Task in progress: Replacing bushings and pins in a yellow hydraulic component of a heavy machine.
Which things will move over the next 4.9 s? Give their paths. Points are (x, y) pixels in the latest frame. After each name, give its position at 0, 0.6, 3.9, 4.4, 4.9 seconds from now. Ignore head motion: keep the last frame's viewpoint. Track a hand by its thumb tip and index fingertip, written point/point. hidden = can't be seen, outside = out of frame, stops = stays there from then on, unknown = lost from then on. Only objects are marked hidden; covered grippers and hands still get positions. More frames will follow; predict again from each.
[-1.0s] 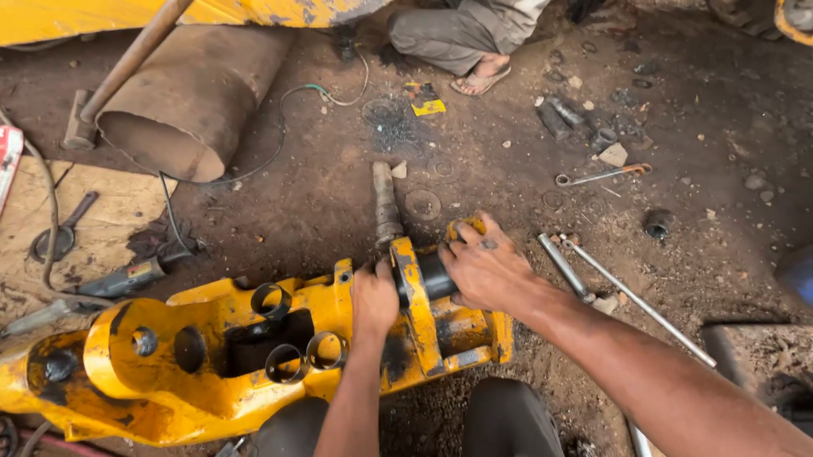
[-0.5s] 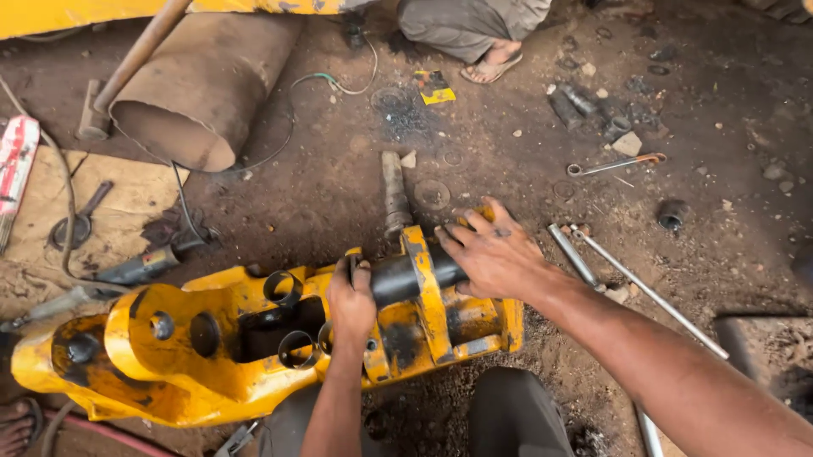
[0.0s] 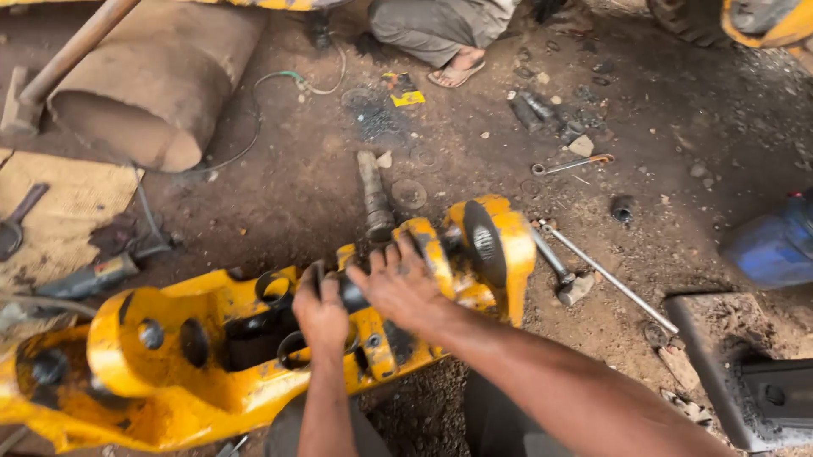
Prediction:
dark cylindrical steel pin: (357, 291) (401, 335) hidden (628, 398) (628, 398)
welding electrode holder: (231, 448) (231, 448) (231, 448) outside (292, 438)
left hand: (328, 275)/(318, 263) (313, 331)/(294, 289) outside outside outside
right hand: (374, 282)/(358, 259) (420, 389)/(390, 313) unknown

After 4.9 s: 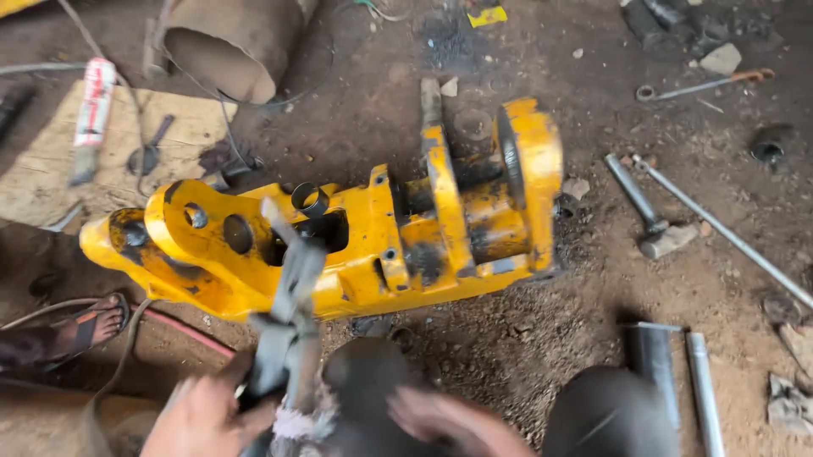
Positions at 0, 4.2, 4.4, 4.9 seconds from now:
welding electrode holder: (287, 324) (568, 405) (517, 347) (503, 264)
thin welding rod: hidden outside (150, 442) (372, 326)
left hand: (278, 408)/(264, 351) outside (319, 380)/(301, 382) (516, 341)/(505, 310)
right hand: (435, 415)/(400, 373) (599, 326)/(505, 303) (543, 311)/(487, 297) (547, 311)/(539, 286)

